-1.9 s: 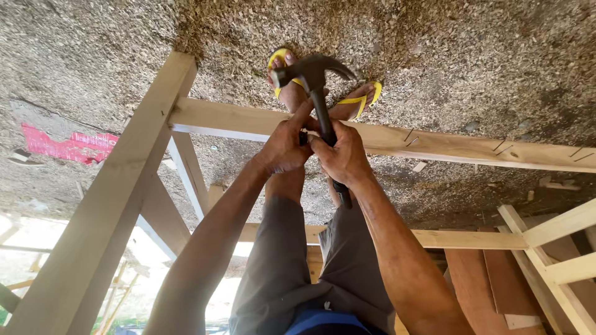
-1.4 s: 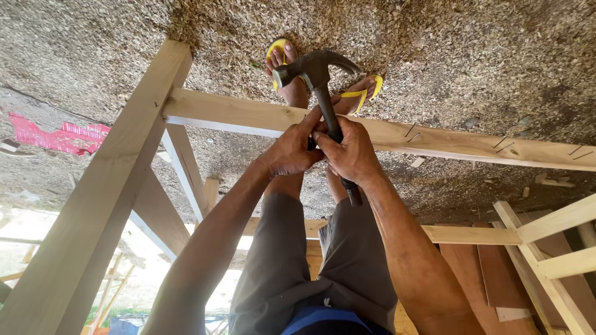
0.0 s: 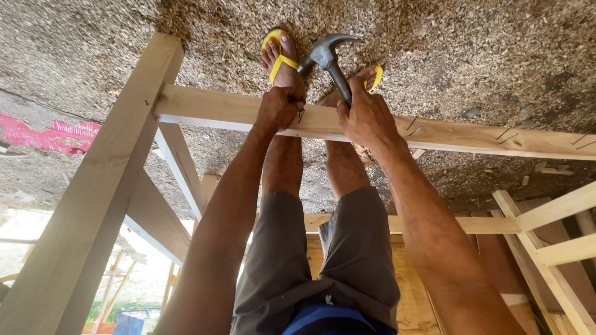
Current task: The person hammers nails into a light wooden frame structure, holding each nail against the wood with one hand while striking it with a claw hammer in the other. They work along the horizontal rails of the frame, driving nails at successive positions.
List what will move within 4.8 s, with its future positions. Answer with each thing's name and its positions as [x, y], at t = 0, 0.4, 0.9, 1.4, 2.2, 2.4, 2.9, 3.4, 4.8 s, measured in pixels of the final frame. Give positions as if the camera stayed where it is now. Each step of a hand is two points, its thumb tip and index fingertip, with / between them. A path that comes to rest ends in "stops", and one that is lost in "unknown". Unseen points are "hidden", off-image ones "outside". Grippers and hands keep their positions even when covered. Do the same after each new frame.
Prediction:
black claw hammer: [339, 78] [366, 56] [405, 26] [401, 30] [352, 82] [359, 82] [371, 98] [369, 74] [200, 70]
left hand: [302, 105]/[301, 98] [301, 104]/[301, 98] [302, 107]/[300, 101] [302, 106]/[301, 101] [299, 91]/[299, 81] [290, 81]/[310, 72] [345, 102]/[373, 94] [348, 82]/[350, 113] [189, 92]/[193, 86]
right hand: [342, 103]/[352, 89] [360, 92]/[377, 70] [389, 57]/[410, 36] [378, 63]/[396, 46] [349, 115]/[356, 107] [344, 120]/[344, 106] [349, 139]/[350, 129] [347, 110]/[348, 112] [204, 99]/[218, 83]

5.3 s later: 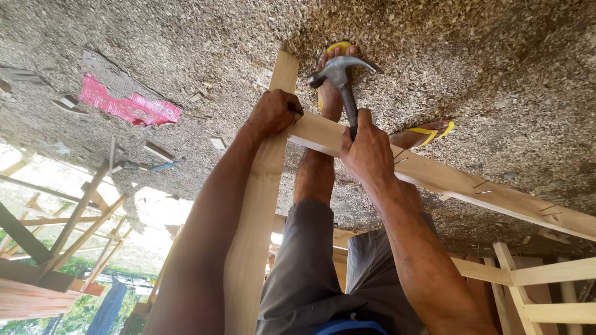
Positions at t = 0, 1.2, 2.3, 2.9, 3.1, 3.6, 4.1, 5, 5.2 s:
black claw hammer: [350, 106] [332, 127] [339, 112] [332, 88] [340, 86] [330, 88] [339, 68] [365, 79] [339, 96]
steel nail: hidden hidden hidden hidden hidden hidden [318, 100] [296, 111] [296, 111]
left hand: [297, 116]/[299, 111] [294, 117]/[298, 112] [295, 114]/[299, 95] [330, 142]/[336, 75] [322, 136]/[334, 80] [330, 135]/[331, 78] [315, 106]/[315, 97] [300, 107]/[300, 102] [301, 106]/[299, 102]
right hand: [345, 129]/[359, 123] [340, 149]/[347, 138] [336, 138]/[343, 133] [319, 117]/[319, 121] [324, 117]/[326, 120] [316, 121]/[315, 116] [326, 99]/[328, 100] [360, 106]/[374, 90] [344, 123]/[354, 102]

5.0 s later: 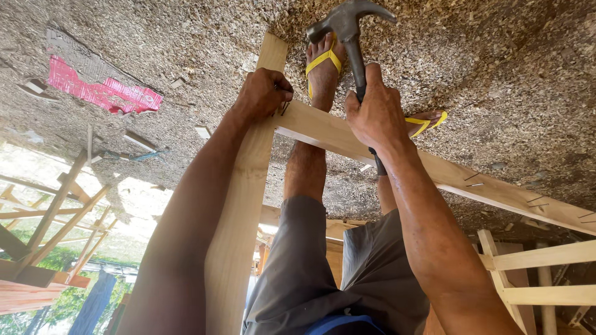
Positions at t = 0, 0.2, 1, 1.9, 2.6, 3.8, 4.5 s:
black claw hammer: [357, 67] [330, 86] [373, 48] [349, 53] [344, 84] [473, 233] [418, 257]
steel nail: [283, 101] [283, 102] [284, 102] [284, 100] hidden [450, 206] hidden
left hand: [288, 96]/[288, 91] [289, 95]/[287, 91] [286, 99]/[286, 95] [286, 100]/[283, 92] [286, 97]/[281, 92] [463, 223]/[430, 231] [429, 267]/[410, 263]
right hand: [351, 96]/[366, 80] [334, 114]/[345, 92] [362, 79]/[377, 63] [349, 85]/[365, 53] [350, 122]/[361, 98] [459, 251]/[461, 238] [415, 264]/[411, 263]

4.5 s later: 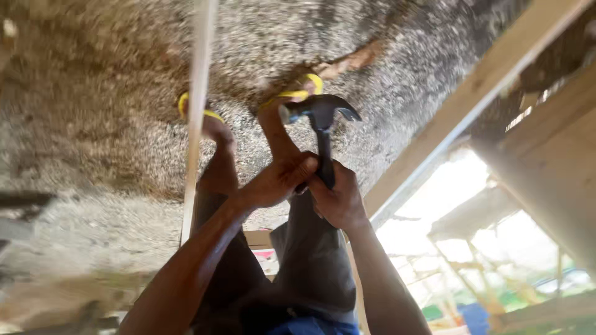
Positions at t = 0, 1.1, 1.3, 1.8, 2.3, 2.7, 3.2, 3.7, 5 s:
black claw hammer: [325, 153] outside outside outside outside outside outside outside outside
left hand: [311, 164]/[315, 180] outside outside outside outside outside outside outside outside
right hand: [312, 177]/[309, 182] outside outside outside outside outside outside outside outside

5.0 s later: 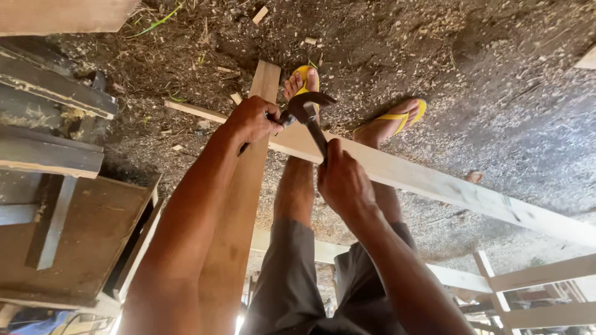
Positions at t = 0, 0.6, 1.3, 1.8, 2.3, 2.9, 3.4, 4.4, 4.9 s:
black claw hammer: [318, 136] [326, 130] [327, 93] [314, 95] [351, 88] [354, 80] [316, 109] [439, 155] [436, 156]
bunch of nails: [270, 116] [269, 113] [291, 121] [275, 110] hidden hidden hidden hidden hidden
left hand: [281, 131]/[279, 124] [283, 133]/[287, 117] [311, 140]/[315, 117] [286, 118]/[288, 115] [285, 121]/[279, 117] [283, 124]/[279, 118] [281, 122]/[277, 117] [438, 154]/[445, 134] [422, 154]/[422, 160]
right hand: [323, 154]/[333, 142] [324, 152]/[330, 144] [307, 117]/[310, 121] [310, 113]/[323, 102] [349, 113]/[359, 100] [350, 112]/[357, 98] [334, 134]/[333, 119] [417, 175]/[419, 179] [419, 175]/[418, 178]

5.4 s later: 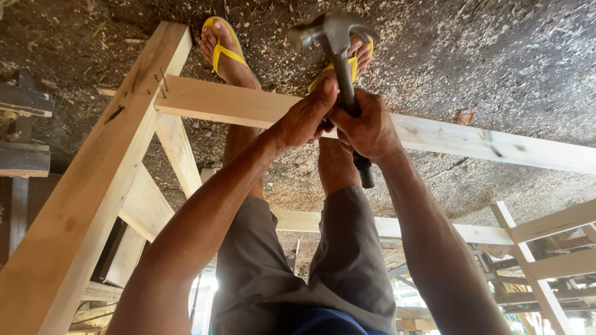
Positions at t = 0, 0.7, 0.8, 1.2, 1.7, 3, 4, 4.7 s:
black claw hammer: [345, 82] [350, 75] [353, 72] [332, 89] [356, 81] [340, 106] [337, 96] [365, 87]
bunch of nails: hidden hidden hidden [293, 101] [294, 101] [296, 103] [314, 127] hidden
steel nail: hidden hidden [328, 103] [306, 101] [306, 105] [305, 107] hidden [336, 116]
left hand: [329, 83]/[349, 66] [329, 100]/[329, 114] [327, 112]/[327, 109] [307, 106]/[306, 105] [307, 107]/[305, 106] [306, 111]/[304, 104] [310, 94]/[335, 101] [333, 116]/[342, 109]
right hand: [331, 107]/[333, 114] [334, 104]/[339, 109] [339, 97]/[341, 102] [327, 112]/[340, 109] [359, 107]/[369, 103] [355, 127]/[357, 107] [327, 125]/[324, 116] [347, 111]/[347, 121]

